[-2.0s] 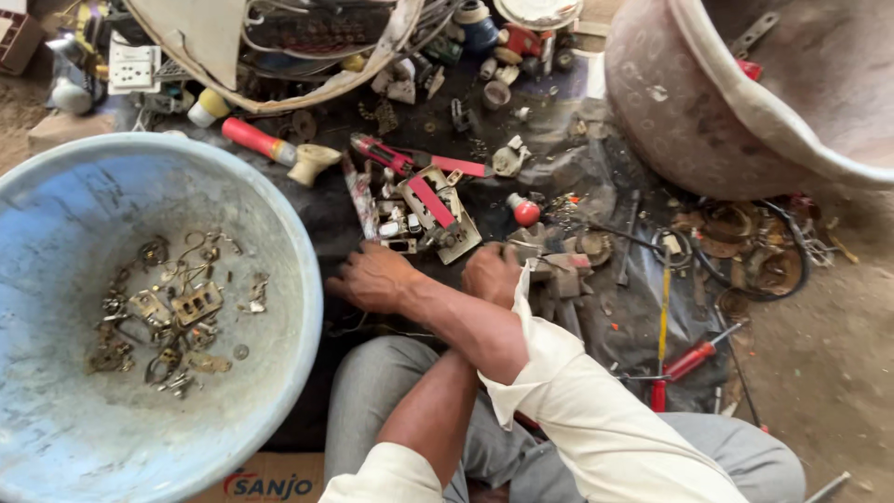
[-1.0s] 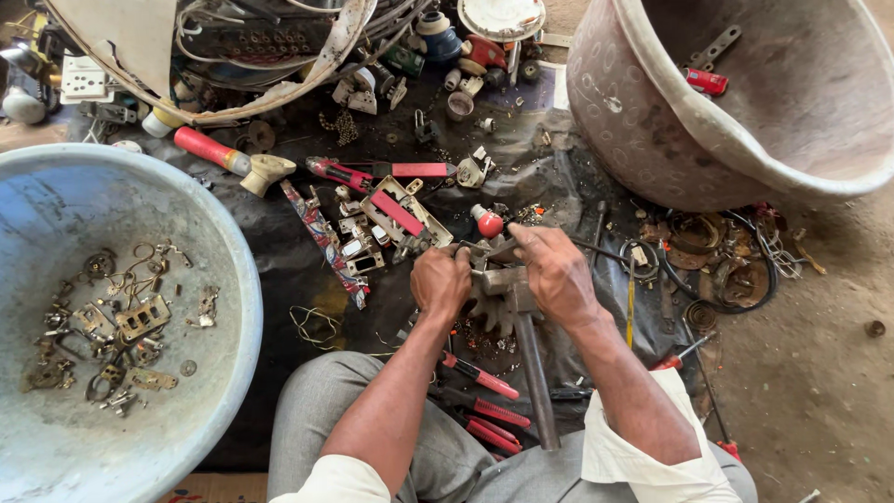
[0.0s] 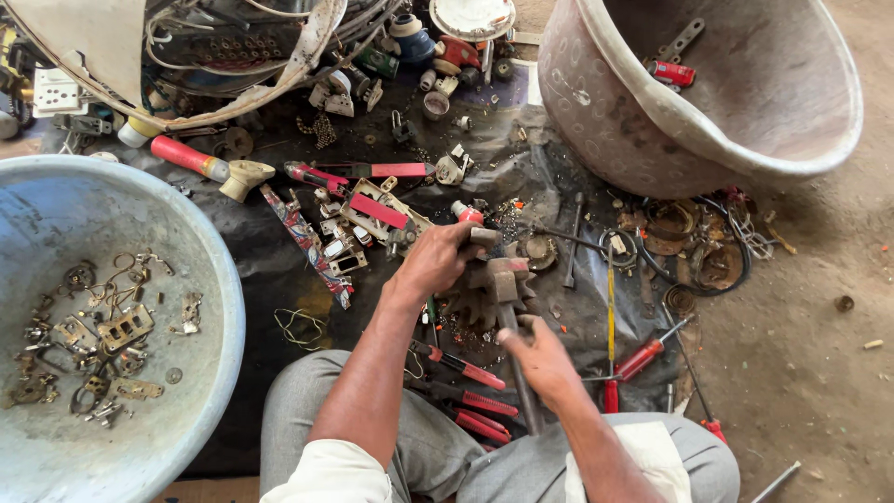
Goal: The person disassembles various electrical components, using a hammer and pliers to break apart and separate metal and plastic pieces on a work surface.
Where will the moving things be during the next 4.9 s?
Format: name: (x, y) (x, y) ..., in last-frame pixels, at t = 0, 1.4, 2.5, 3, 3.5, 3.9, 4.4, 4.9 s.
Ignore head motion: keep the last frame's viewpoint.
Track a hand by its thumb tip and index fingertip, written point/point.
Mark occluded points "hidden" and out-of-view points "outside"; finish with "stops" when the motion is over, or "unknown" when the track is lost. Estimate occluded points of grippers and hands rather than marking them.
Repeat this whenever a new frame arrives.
metal-handled hammer: (508, 319) (553, 237) (566, 245) (538, 261) (529, 260) (538, 255) (543, 261) (513, 273)
flat grey metal bar: (481, 235) (481, 232) (488, 245) (483, 242) (477, 239) (472, 237) (471, 235) (451, 224)
left hand: (482, 251)/(486, 233) (480, 244)/(485, 229) (484, 256)/(481, 236) (476, 250)/(480, 232) (474, 250)/(477, 235) (478, 249)/(479, 231) (467, 243)/(469, 227) (458, 229)/(455, 222)
right hand: (505, 328)/(517, 312) (559, 295)/(576, 253) (560, 303)/(578, 262) (546, 305)/(562, 264) (541, 311)/(554, 272) (537, 296)/(556, 255) (535, 296)/(555, 259) (514, 307)/(529, 271)

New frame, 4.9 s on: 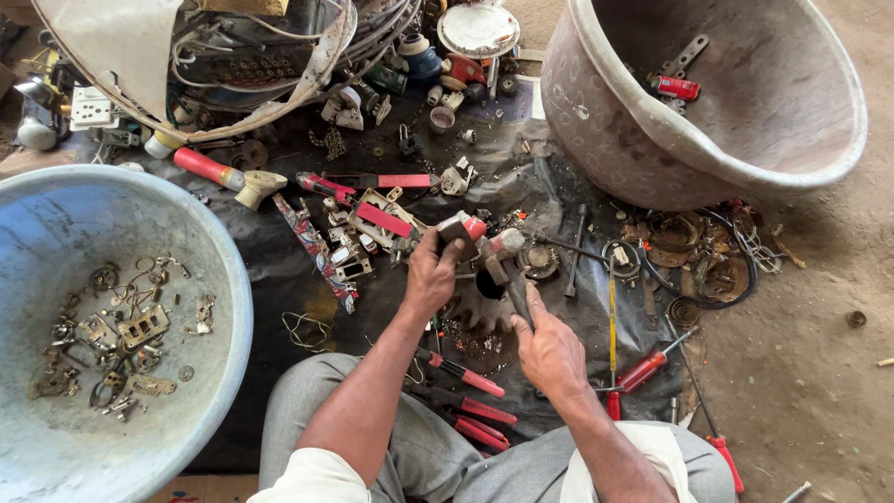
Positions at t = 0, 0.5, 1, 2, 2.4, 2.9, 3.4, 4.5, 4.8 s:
metal-handled hammer: (511, 282) (515, 280) (565, 284) (584, 267) (609, 271) (544, 267) (548, 264) (495, 387) (495, 387)
flat grey metal bar: (455, 235) (474, 247) (485, 255) (487, 248) (487, 246) (488, 245) (464, 231) (499, 260) (463, 243)
small metal pin: hidden hidden hidden hidden hidden hidden (473, 270) (476, 297) (477, 304)
left hand: (462, 240)/(460, 233) (475, 259)/(473, 239) (477, 262)/(478, 244) (476, 260)/(478, 247) (472, 259)/(479, 243) (467, 260)/(478, 243) (465, 237)/(463, 226) (498, 257)/(505, 242) (459, 231)/(457, 238)
right hand: (516, 317)/(531, 281) (517, 310)/(534, 278) (555, 330)/(592, 292) (565, 319)/(591, 279) (594, 322)/(632, 286) (558, 319)/(589, 281) (556, 302)/(561, 272) (523, 297)/(526, 284) (491, 324)/(482, 317)

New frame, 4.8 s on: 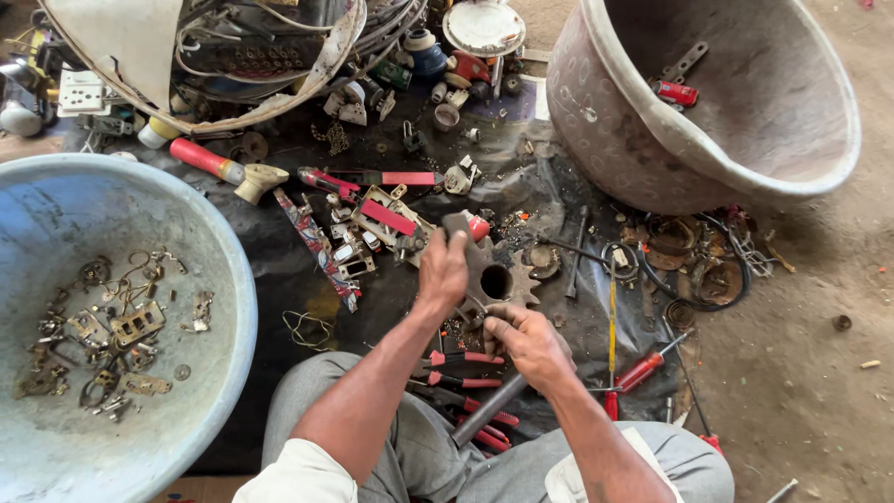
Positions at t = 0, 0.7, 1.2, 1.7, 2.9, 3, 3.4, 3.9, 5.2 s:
flat grey metal bar: (464, 242) (465, 257) (443, 250) (433, 234) (426, 243) (430, 243) (431, 244) (434, 241) (437, 235)
small metal pin: (476, 303) (471, 296) (469, 287) (487, 292) hidden hidden (546, 269) hidden hidden
left hand: (460, 230)/(457, 237) (459, 240)/(464, 256) (432, 240)/(447, 251) (423, 218)/(429, 224) (412, 230)/(425, 238) (415, 230)/(428, 237) (417, 230)/(431, 236) (423, 229)/(435, 238) (425, 222)/(431, 220)
right hand: (490, 323)/(481, 316) (476, 325)/(464, 315) (477, 309)/(464, 309) (493, 301)/(481, 282) (562, 252)/(562, 229) (555, 253)/(554, 230) (565, 257)/(571, 238) (556, 243)/(560, 269) (558, 243)/(564, 242)

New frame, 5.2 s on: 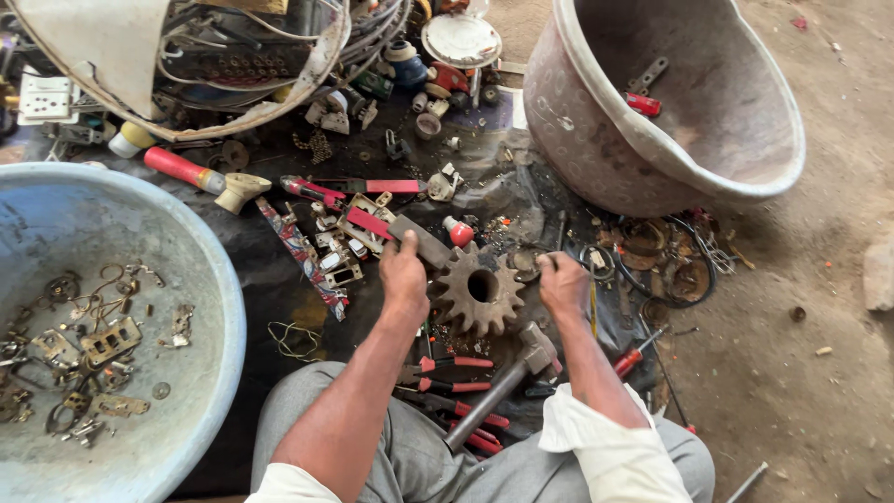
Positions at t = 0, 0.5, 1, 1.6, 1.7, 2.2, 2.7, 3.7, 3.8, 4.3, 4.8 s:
flat grey metal bar: (420, 242) (419, 245) (497, 342) (575, 284) (574, 287) (568, 307) (561, 333) stops
pink hair straightener: (349, 197) (349, 197) (349, 197) (343, 192) (347, 190) (293, 239) (358, 272) (407, 270) (406, 270) (473, 295) (675, 251)
beige switch plate: (372, 224) (372, 224) (372, 224) (372, 224) (372, 224) (372, 224) (372, 224) (372, 224) (372, 224) (372, 224) (388, 234)
left hand: (408, 230)/(413, 228) (408, 235)/(412, 231) (509, 330)/(510, 327) (373, 226)/(373, 210) (370, 218)/(373, 200) (293, 226)/(254, 201) (262, 234)/(279, 200) (406, 231)/(413, 243) (393, 222)/(406, 235) (477, 284)/(484, 268) (357, 216)/(371, 213)
right hand: (537, 247)/(542, 246) (652, 170)/(640, 172) (515, 317)/(503, 311) (555, 311)/(567, 301) (548, 304)/(564, 294) (533, 291)/(547, 285) (406, 356)/(416, 311) (431, 317)/(428, 301) (431, 316)/(430, 301) (458, 307)/(471, 271) (688, 235)/(675, 237)

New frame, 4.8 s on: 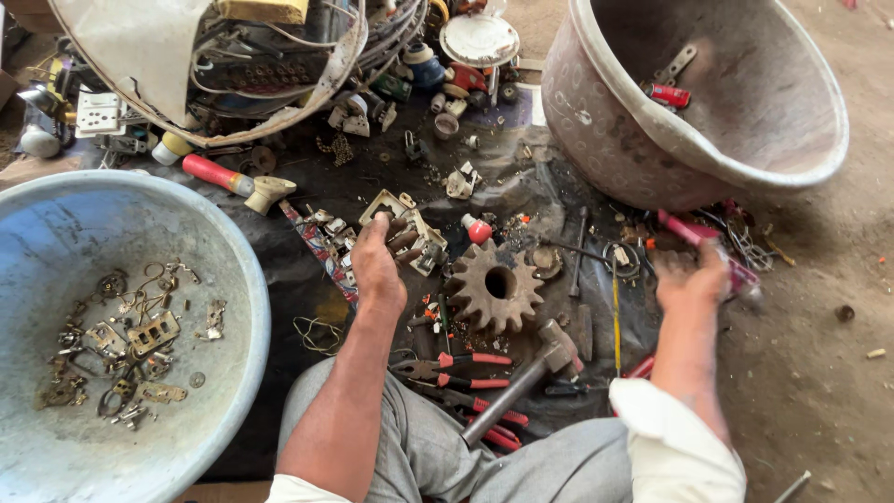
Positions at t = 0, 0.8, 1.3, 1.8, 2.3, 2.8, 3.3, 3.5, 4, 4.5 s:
beige switch plate: (405, 232) (357, 209) (324, 237) stops
beaded metal chain: (337, 148) (337, 148) (337, 148) (415, 207) (497, 268) (556, 256) (547, 256) (557, 251) (543, 263) (521, 290)
left hand: (378, 216)/(392, 212) (333, 197)/(322, 190) (365, 193)/(329, 174) (363, 152)/(348, 156) (465, 256)/(485, 253) (468, 256)/(475, 252) (474, 245)/(478, 242) (473, 247)/(478, 244) (515, 267)/(516, 248) (522, 305)/(524, 287)
right hand: (720, 230)/(707, 232) (512, 351)/(516, 327) (490, 348)/(493, 328) (478, 376)/(477, 356) (511, 316)/(517, 296) (551, 265)/(554, 255) (538, 265)/(549, 251) (551, 244)/(555, 243) (557, 264)/(552, 257) (536, 310)/(530, 289)

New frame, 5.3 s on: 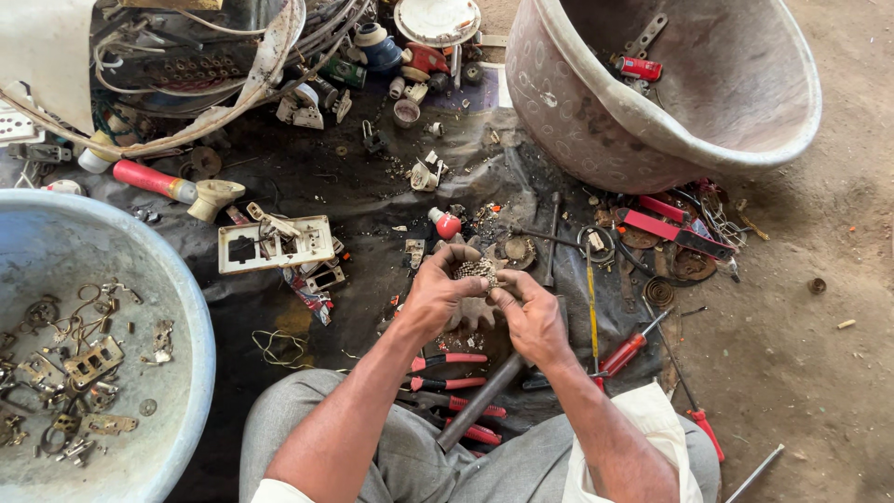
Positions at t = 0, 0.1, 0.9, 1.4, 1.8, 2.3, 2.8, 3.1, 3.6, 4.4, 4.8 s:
beaded metal chain: (478, 271) (474, 271) (482, 282) (475, 276) (470, 263) (470, 275) (482, 278) (477, 273) (442, 263) (441, 270) (437, 245)
pink and black pliers: (427, 373) (427, 373) (427, 373) (427, 373) (427, 373) (427, 373) (427, 373) (427, 373) (427, 373) (432, 388) (493, 309)
left hand: (481, 283)/(474, 259) (479, 282)/(473, 258) (475, 293)/(485, 263) (460, 271)/(457, 248) (457, 262)/(448, 242) (468, 278)/(466, 257) (485, 290)/(485, 264) (486, 284)/(479, 251) (445, 255)/(430, 237) (433, 273)/(426, 249) (430, 245)/(421, 231)
right hand: (494, 292)/(493, 276) (490, 294)/(490, 276) (501, 287)/(499, 283) (534, 267)/(530, 260) (556, 264)/(556, 258) (483, 294)/(484, 279) (493, 296)/(486, 299) (497, 285)/(491, 286) (446, 357)/(448, 336) (434, 413)/(459, 395) (495, 356)/(486, 334)

